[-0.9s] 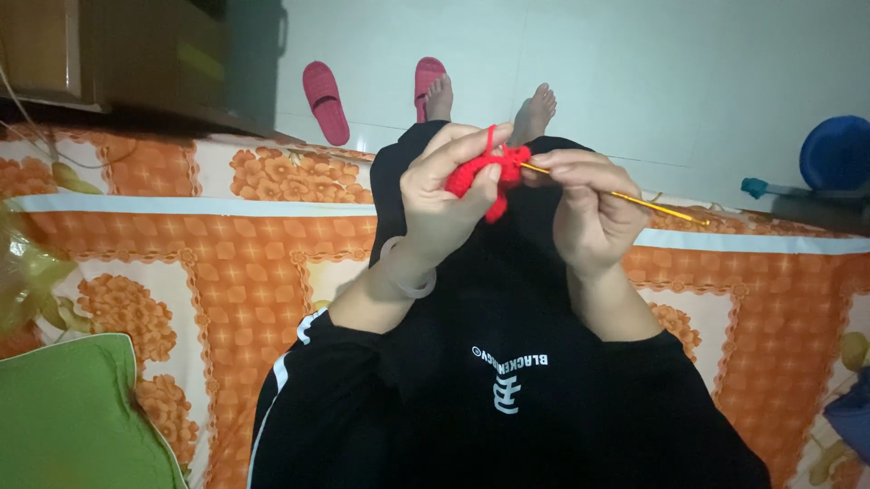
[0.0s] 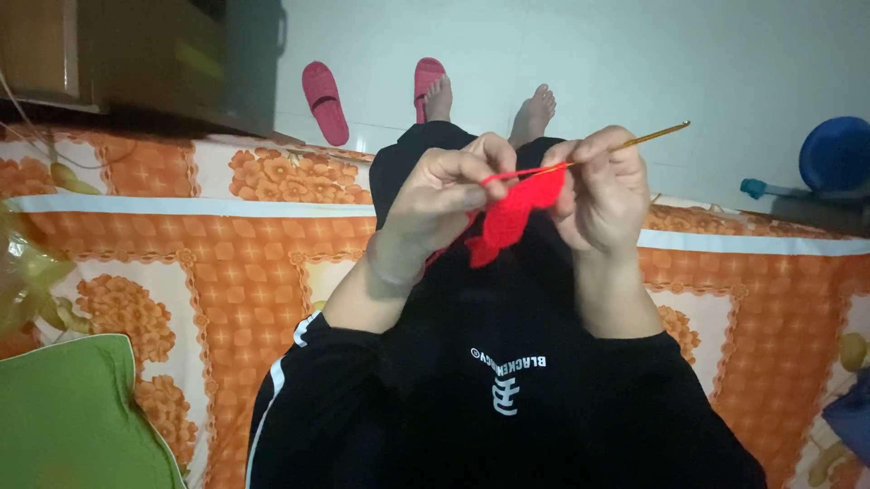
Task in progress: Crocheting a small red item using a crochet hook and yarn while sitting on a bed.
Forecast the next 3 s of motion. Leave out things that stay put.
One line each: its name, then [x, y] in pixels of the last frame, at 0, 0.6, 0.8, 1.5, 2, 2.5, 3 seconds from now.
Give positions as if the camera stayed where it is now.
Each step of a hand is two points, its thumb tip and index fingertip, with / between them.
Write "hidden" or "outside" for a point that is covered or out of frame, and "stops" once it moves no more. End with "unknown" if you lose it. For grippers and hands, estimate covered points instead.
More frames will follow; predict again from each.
red crochet piece with yarn: [514, 212] [505, 180] [505, 176] [510, 180] [515, 160] [489, 169] [485, 172]
gold crochet hook: [606, 149] [629, 163] [618, 167] [611, 174] [574, 149] [577, 179] [601, 194]
left hand: [489, 197]/[503, 191] [532, 177]/[498, 108] [518, 170]/[483, 98] [522, 173]/[477, 112] [525, 167]/[465, 112] [521, 168]/[458, 78] [511, 166]/[464, 75]
right hand: [595, 152]/[581, 160] [587, 158]/[567, 165] [582, 166]/[566, 162] [587, 169]/[572, 161] [569, 146]/[550, 124] [553, 173]/[542, 157] [565, 176]/[554, 171]

